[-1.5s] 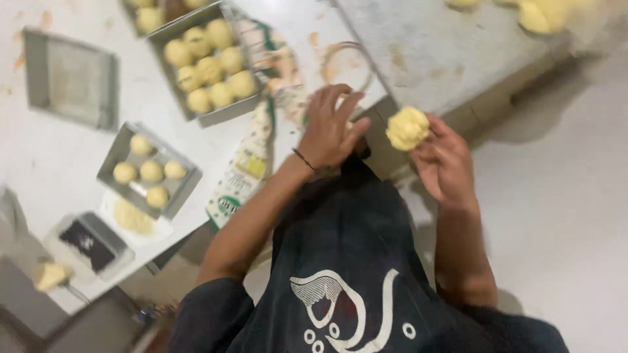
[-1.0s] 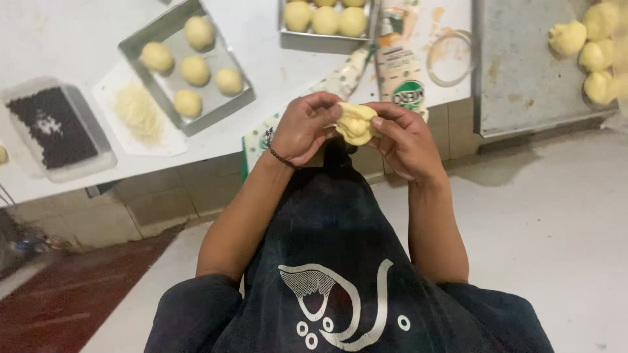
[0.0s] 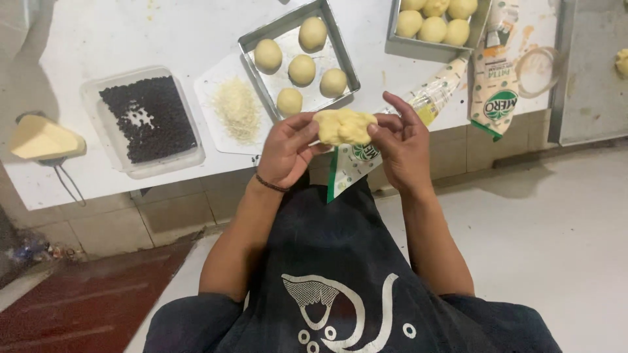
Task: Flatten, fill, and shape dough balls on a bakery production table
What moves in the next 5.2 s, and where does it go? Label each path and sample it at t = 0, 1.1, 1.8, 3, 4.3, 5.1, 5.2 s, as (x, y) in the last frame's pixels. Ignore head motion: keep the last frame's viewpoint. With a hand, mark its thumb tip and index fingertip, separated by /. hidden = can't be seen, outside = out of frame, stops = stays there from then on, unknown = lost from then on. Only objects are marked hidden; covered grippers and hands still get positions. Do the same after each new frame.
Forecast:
yellow dough ball: (344, 127) (328, 119) (324, 145) (338, 154) (406, 135) (448, 123) (439, 132)
left hand: (315, 122)/(323, 117) (315, 145)/(321, 116) (309, 136)/(313, 131) (343, 165)/(338, 162) (396, 142)/(400, 137) (438, 132)/(446, 127) (442, 143)/(436, 142)
right hand: (373, 130)/(387, 95) (332, 138)/(352, 106) (340, 150)/(353, 117) (352, 160)/(348, 142) (461, 121)/(411, 79) (470, 61)/(404, 68) (434, 67)/(383, 91)

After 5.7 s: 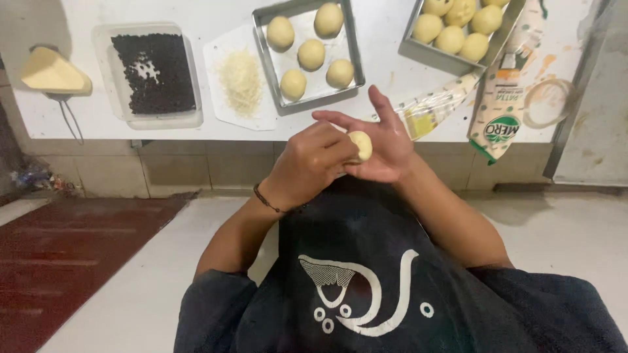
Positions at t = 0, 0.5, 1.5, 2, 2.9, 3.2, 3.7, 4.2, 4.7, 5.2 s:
yellow dough ball: (359, 146) (307, 100) (278, 61) stops
piping bag with yellow label: (417, 120) (417, 120) (417, 120) (417, 120) (366, 179) (405, 141) (368, 117) (365, 112) (380, 108) (377, 92)
left hand: (354, 150)/(354, 155) (247, 111)/(251, 108) (185, 107)/(184, 101) (289, 97)/(290, 97) (339, 194)/(369, 168) (387, 187)/(378, 128) (343, 157)/(332, 106) (340, 148)/(330, 99) (350, 156)/(348, 100) (348, 139)/(332, 88)
right hand: (378, 98)/(321, 116) (303, 116)/(309, 81) (284, 73)/(284, 36) (346, 104)/(353, 88) (352, 118)/(372, 135) (337, 66)/(332, 72) (292, 66)/(290, 79) (286, 68)/(287, 82) (310, 56)/(312, 68) (316, 35)/(317, 51)

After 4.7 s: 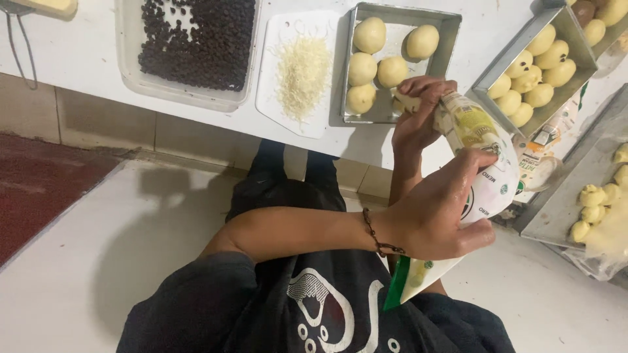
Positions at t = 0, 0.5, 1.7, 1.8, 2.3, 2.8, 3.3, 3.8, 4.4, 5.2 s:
yellow dough ball: (592, 195) (592, 195) (592, 195) (592, 195) (592, 195) (592, 195) (592, 195) (598, 186) (518, 206) (415, 215)
piping bag with yellow label: (483, 164) (482, 145) (504, 110) (503, 107) (451, 170) (427, 148) (434, 145) stops
left hand: (483, 225)/(490, 163) (480, 204)/(485, 147) (498, 171)/(500, 112) (496, 166)/(498, 106) (428, 204)/(464, 152) (407, 161)/(428, 153) (462, 194)/(480, 185) (508, 208)/(517, 199) (503, 201)/(511, 184) (410, 257)/(423, 166)
right hand: (434, 85)/(427, 97) (441, 60)/(430, 76) (478, 45)/(485, 56) (473, 47)/(481, 58) (481, 114)/(495, 129) (458, 196)/(493, 185) (569, 219)/(583, 224) (587, 180)/(606, 170) (519, 211)/(521, 196) (424, 198)/(421, 170)

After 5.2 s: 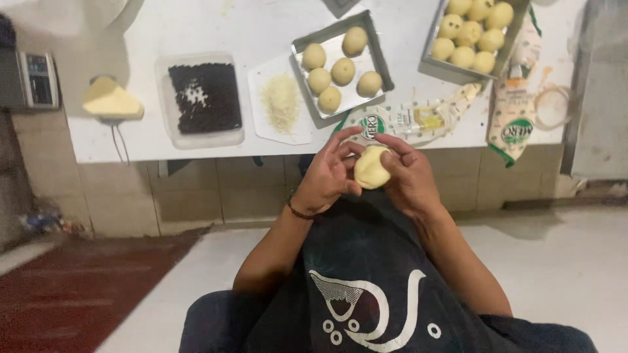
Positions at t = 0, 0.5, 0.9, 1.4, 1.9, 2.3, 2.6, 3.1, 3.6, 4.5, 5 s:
yellow dough ball: (372, 167) (464, 174) (520, 170) (515, 189) (520, 192) (511, 190) (506, 191) (495, 187) (531, 175) (572, 161) (568, 157)
piping bag with orange label: (514, 93) (514, 93) (514, 93) (514, 93) (498, 104) (497, 96) (484, 94) (486, 106) (506, 117) (514, 121) (516, 118)
left hand: (366, 193)/(359, 125) (468, 179)/(461, 160) (549, 184)/(569, 181) (514, 191)/(513, 178) (501, 145)/(498, 144) (496, 109)/(524, 121) (495, 118)/(492, 121) (502, 149)/(506, 140) (505, 155)/(563, 141) (556, 167)/(540, 154) (564, 161)/(547, 150)
right hand: (383, 155)/(379, 137) (466, 161)/(446, 163) (526, 164)/(512, 155) (501, 192)/(497, 181) (519, 195)/(517, 188) (510, 189)/(510, 186) (506, 190)/(503, 185) (497, 186)/(494, 182) (533, 176)/(525, 170) (574, 166)/(565, 155) (573, 161)/(563, 150)

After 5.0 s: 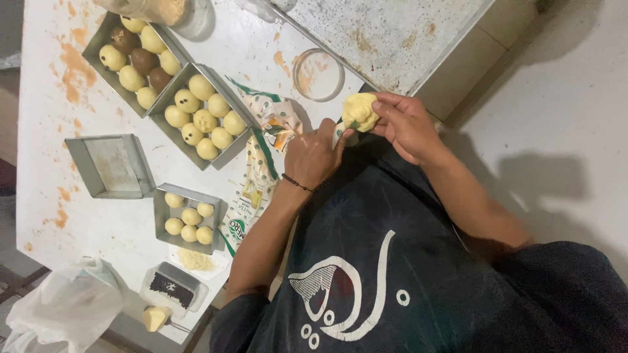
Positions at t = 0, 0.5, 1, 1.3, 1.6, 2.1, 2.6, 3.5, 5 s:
yellow dough ball: (360, 112) (379, 99) (334, 116) (301, 148) (260, 222) (232, 245) (241, 241) (238, 231) (221, 294)
piping bag with orange label: (289, 133) (275, 130) stops
left hand: (349, 134)/(330, 138) (344, 116)/(323, 88) (304, 113)/(310, 113) (272, 155)/(279, 147) (245, 224)/(252, 202) (211, 241)/(224, 236) (223, 244)/(227, 234) (216, 242)/(220, 233) (227, 294)/(225, 293)
right hand: (373, 104)/(363, 96) (396, 88)/(384, 79) (359, 111)/(350, 89) (320, 132)/(317, 97) (256, 207)/(242, 169) (239, 248)/(231, 208) (249, 240)/(245, 212) (254, 226)/(250, 197) (226, 285)/(202, 278)

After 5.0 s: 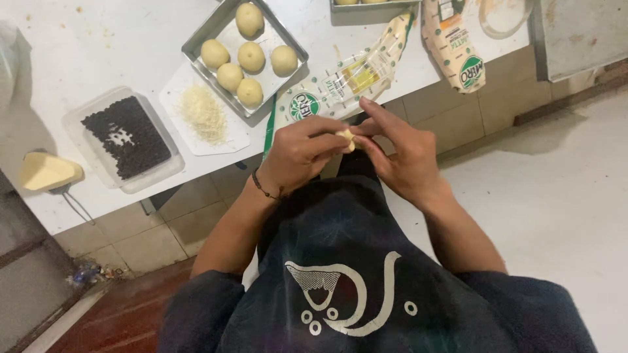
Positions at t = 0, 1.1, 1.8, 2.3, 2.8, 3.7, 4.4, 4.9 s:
yellow dough ball: (346, 140) (322, 137) (328, 188) (336, 133) (338, 104) (298, 123) (223, 36) (228, 37)
left hand: (349, 146)/(351, 142) (318, 149)/(319, 147) (321, 202)/(325, 190) (333, 139)/(328, 131) (331, 112)/(335, 109) (292, 130)/(292, 131) (182, 182)/(162, 173) (164, 193)/(150, 187)
right hand: (356, 135)/(363, 98) (328, 150)/(324, 125) (318, 206)/(327, 143) (399, 144)/(352, 104) (376, 57)/(321, 60) (311, 78)/(271, 92) (239, 43)/outside (240, 46)/(205, 13)

